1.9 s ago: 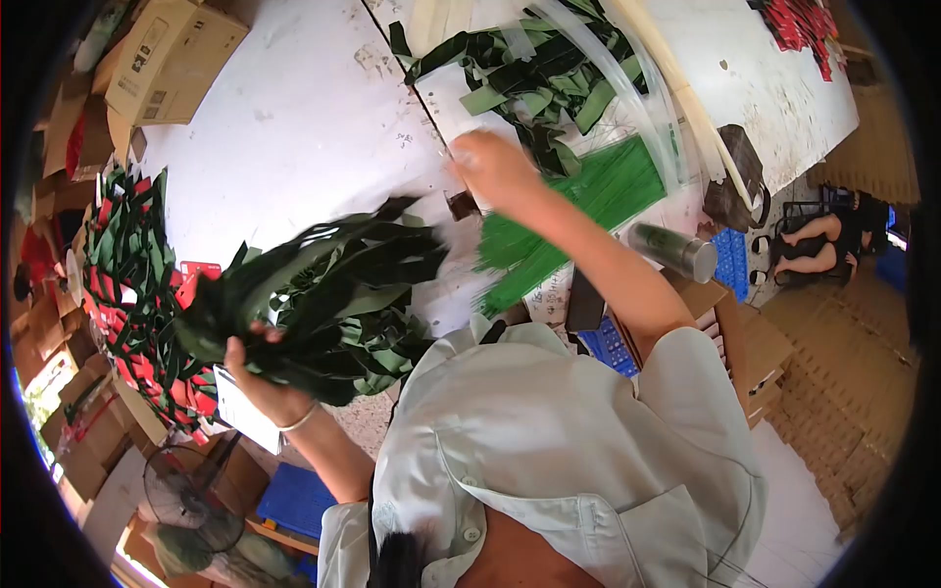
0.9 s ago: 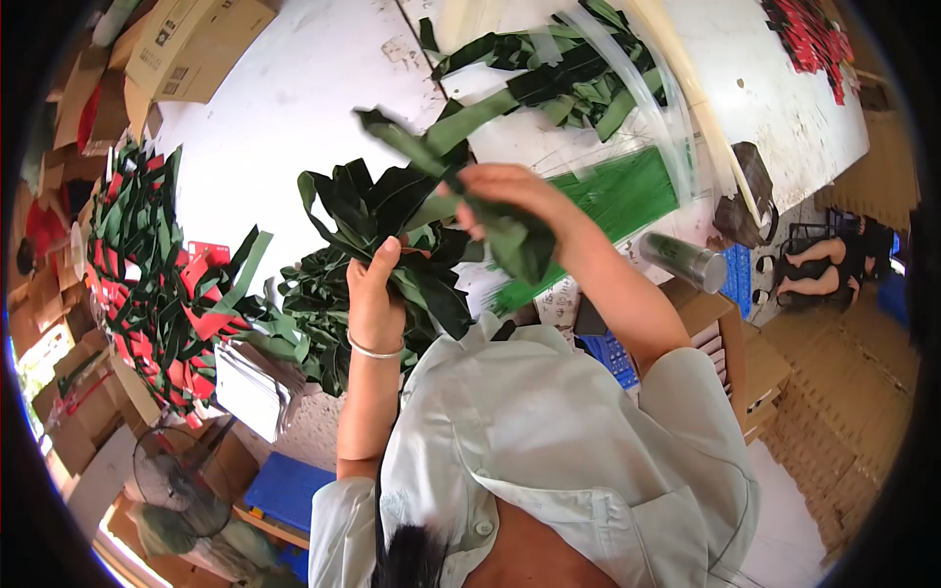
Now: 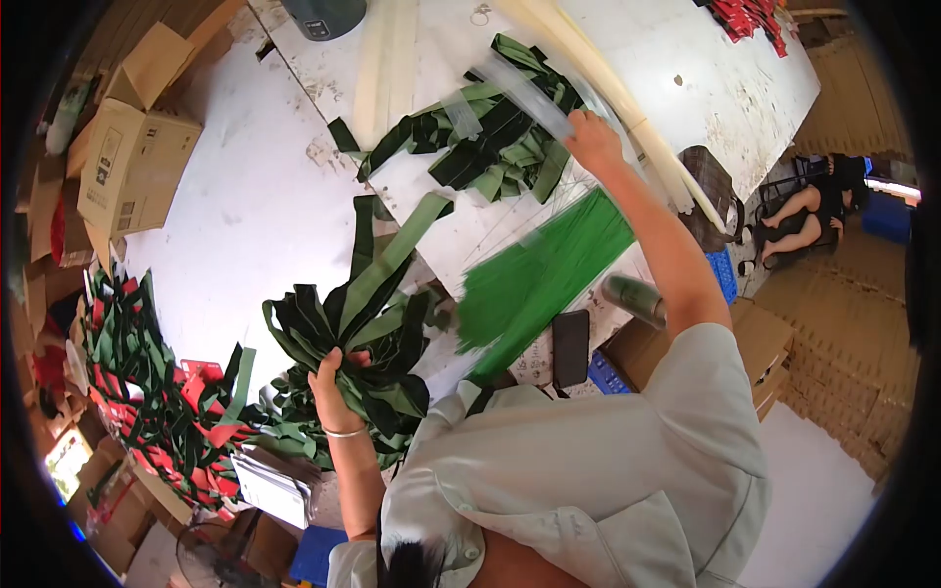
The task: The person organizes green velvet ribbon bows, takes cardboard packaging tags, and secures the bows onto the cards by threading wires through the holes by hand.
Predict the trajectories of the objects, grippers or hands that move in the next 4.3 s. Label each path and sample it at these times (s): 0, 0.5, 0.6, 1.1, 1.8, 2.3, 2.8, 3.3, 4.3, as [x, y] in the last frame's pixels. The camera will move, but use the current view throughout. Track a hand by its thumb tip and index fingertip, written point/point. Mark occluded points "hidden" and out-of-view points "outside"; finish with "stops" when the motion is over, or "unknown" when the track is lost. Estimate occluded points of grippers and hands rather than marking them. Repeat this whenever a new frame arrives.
bunch of green velvet bows: [350, 341] [355, 315] [358, 310] [358, 305] [352, 350] [350, 372] [308, 473] [311, 544] outside
bunch of green velvet bows: [500, 129] [500, 129] [500, 129] [498, 151] [490, 152] [558, 105] [484, 283] [460, 566] [474, 492]
clear plastic strips: [576, 135] [613, 104] [624, 173] stops
left hand: [335, 352]/[340, 343] [343, 324]/[347, 320] [343, 322]/[348, 318] [345, 315]/[356, 313] [346, 358]/[347, 352] [339, 375]/[343, 365] [296, 476]/[306, 464] [296, 552]/[302, 534] outside
right hand: [570, 137]/[576, 122] [586, 70]/[589, 53] [552, 73]/[557, 57] [529, 138]/[534, 116] [521, 146]/[528, 117] [606, 89]/[603, 34] [588, 338]/[537, 428] outside [479, 522]/[454, 524]

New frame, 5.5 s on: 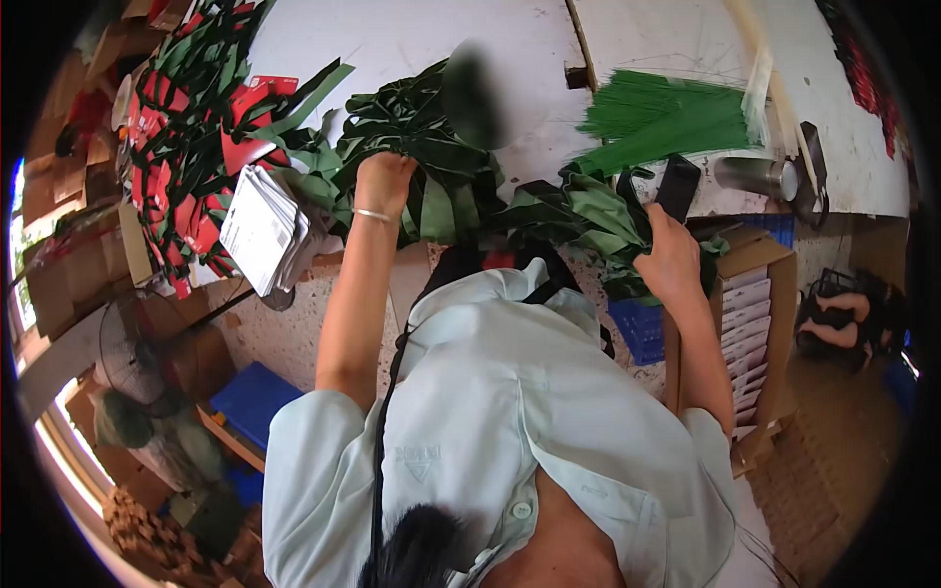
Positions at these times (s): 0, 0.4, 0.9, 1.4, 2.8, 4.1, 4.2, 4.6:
bunch of green velvet bows: [419, 147] [412, 124] [405, 109] [414, 113] stops
bunch of green velvet bows: [617, 228] [473, 257] [416, 217] [475, 252] [540, 247] [433, 174] [431, 175] [428, 151]
left hand: [407, 166]/[407, 166] [426, 132]/[410, 121] [410, 125]/[407, 100] [434, 222]/[472, 257] [507, 256]/[509, 233] [414, 158]/[418, 144] [414, 157]/[419, 143] [420, 122]/[419, 112]
right hand: [649, 250]/[648, 210] [482, 294]/[446, 253] [385, 241]/[359, 231] [426, 282]/[411, 277] [564, 229]/[541, 227] [448, 193]/[443, 163] [443, 183]/[426, 159] [434, 128]/[418, 103]

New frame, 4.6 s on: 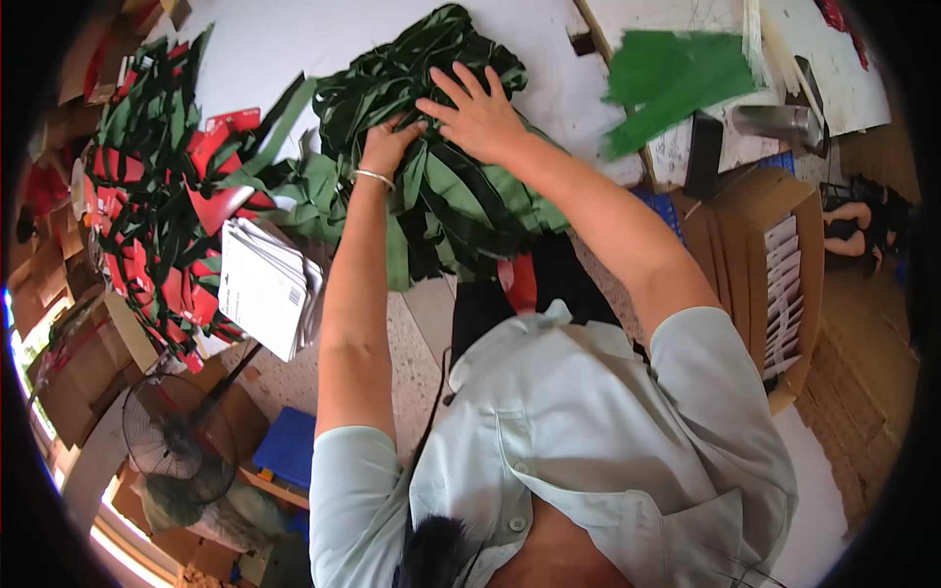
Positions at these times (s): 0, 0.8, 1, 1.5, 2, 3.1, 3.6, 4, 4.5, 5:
red plastic stool: [518, 282] [518, 282] [518, 282] [482, 305] [484, 340] [481, 263] [485, 282] [487, 299] [483, 313] [483, 313]
left hand: [424, 124]/[417, 112] [194, 397]/[55, 302] [235, 258]/[144, 154] [281, 159]/[236, 116] [352, 112]/[322, 79] [398, 536]/[348, 555] [500, 581]/outside [493, 582]/outside [501, 586]/outside [498, 566]/outside
right hand: [445, 127]/[420, 101] [457, 148]/[457, 106] [501, 193]/[500, 167] [506, 294]/[509, 290] [483, 285]/[487, 286] [477, 234]/[480, 232] [483, 263]/[482, 252] [495, 289]/[492, 277] [590, 561]/[587, 563] [591, 533]/[592, 535]

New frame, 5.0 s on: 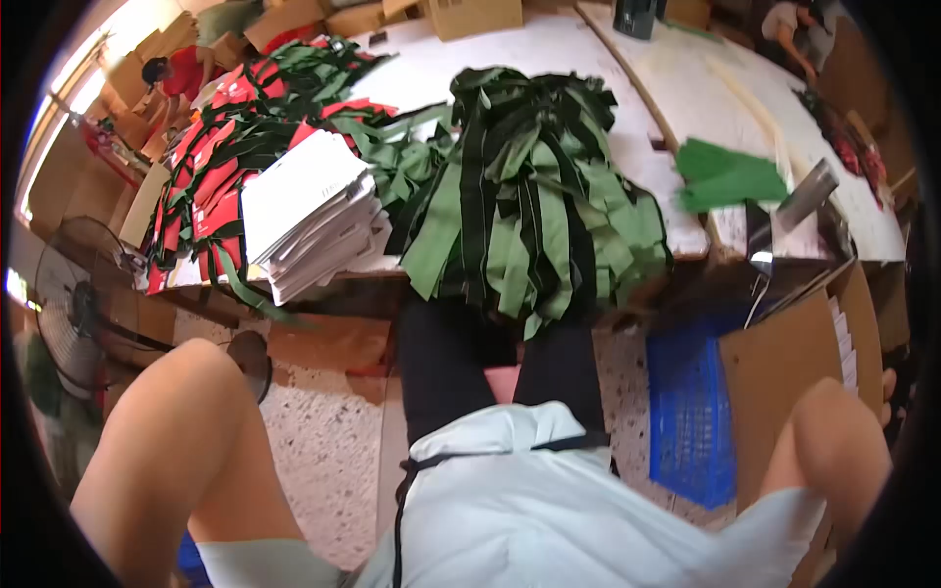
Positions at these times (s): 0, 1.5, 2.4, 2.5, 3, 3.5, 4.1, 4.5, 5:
bunch of green velvet bows: [532, 176] [518, 165] [515, 145] [512, 148] [530, 152] [536, 177] [534, 176] [525, 164] [527, 158]

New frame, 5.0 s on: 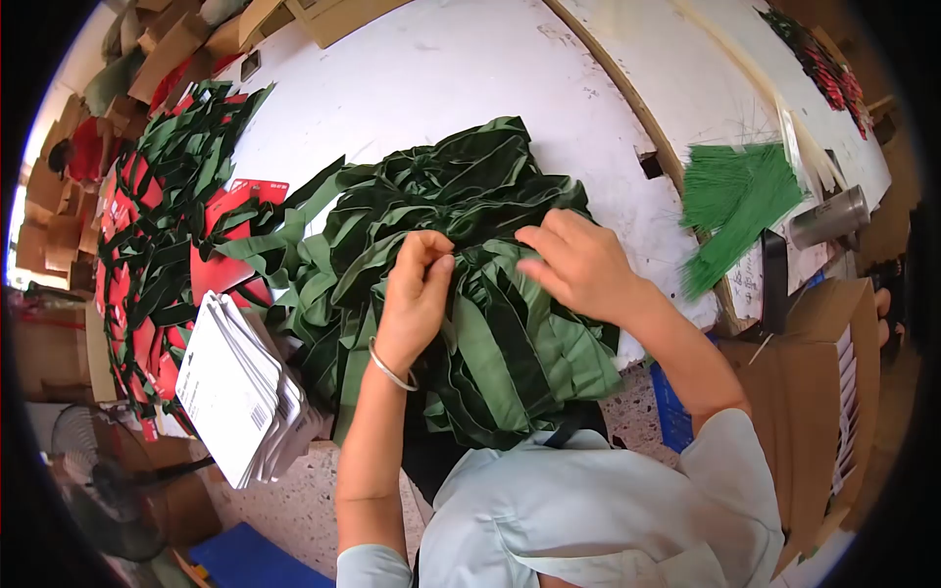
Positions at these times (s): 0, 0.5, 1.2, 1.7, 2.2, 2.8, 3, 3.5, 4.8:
left hand: [448, 260]/[445, 250] [456, 263]/[458, 253] [470, 277]/[466, 255] [484, 284]/[481, 261] [484, 284]/[480, 259] [485, 285]/[481, 259] [486, 284]/[482, 258] [488, 286]/[484, 262] [471, 284]/[468, 276]
right hand: [529, 258]/[528, 236] [528, 276]/[537, 257] [522, 281]/[516, 271] [525, 269]/[518, 262] [519, 265]/[523, 258] [524, 264]/[522, 259] [520, 272]/[528, 269] [525, 260]/[527, 253] [514, 267]/[518, 264]

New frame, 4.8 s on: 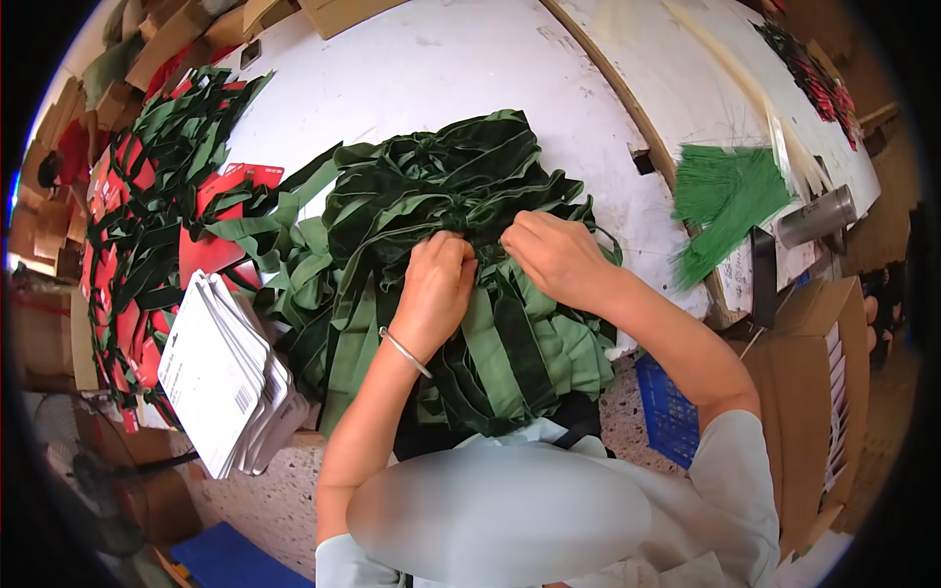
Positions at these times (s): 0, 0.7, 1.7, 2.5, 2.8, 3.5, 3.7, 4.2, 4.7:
bunch of green velvet bows: [485, 265] [482, 270] [492, 273] [493, 271] [496, 266] [494, 274] [493, 278] [509, 270] [480, 298]
thin green wire: hidden hidden hidden [497, 241] [498, 242] [495, 253] [496, 252] [510, 184] [471, 225]
left hand: [469, 265]/[467, 257] [466, 262]/[460, 256] [459, 244]/[464, 237] [471, 241]/[480, 242] [467, 240]/[477, 236] [474, 243]/[478, 242] [465, 238]/[476, 240] [506, 267]/[514, 245] [479, 326]/[478, 292]
right hand: [513, 248]/[518, 244] [516, 247]/[522, 243] [522, 254]/[531, 249] [517, 247]/[521, 231] [509, 259]/[514, 253] [534, 247]/[514, 258] [545, 247]/[526, 264] [511, 207]/[494, 204] [485, 222]/[473, 227]

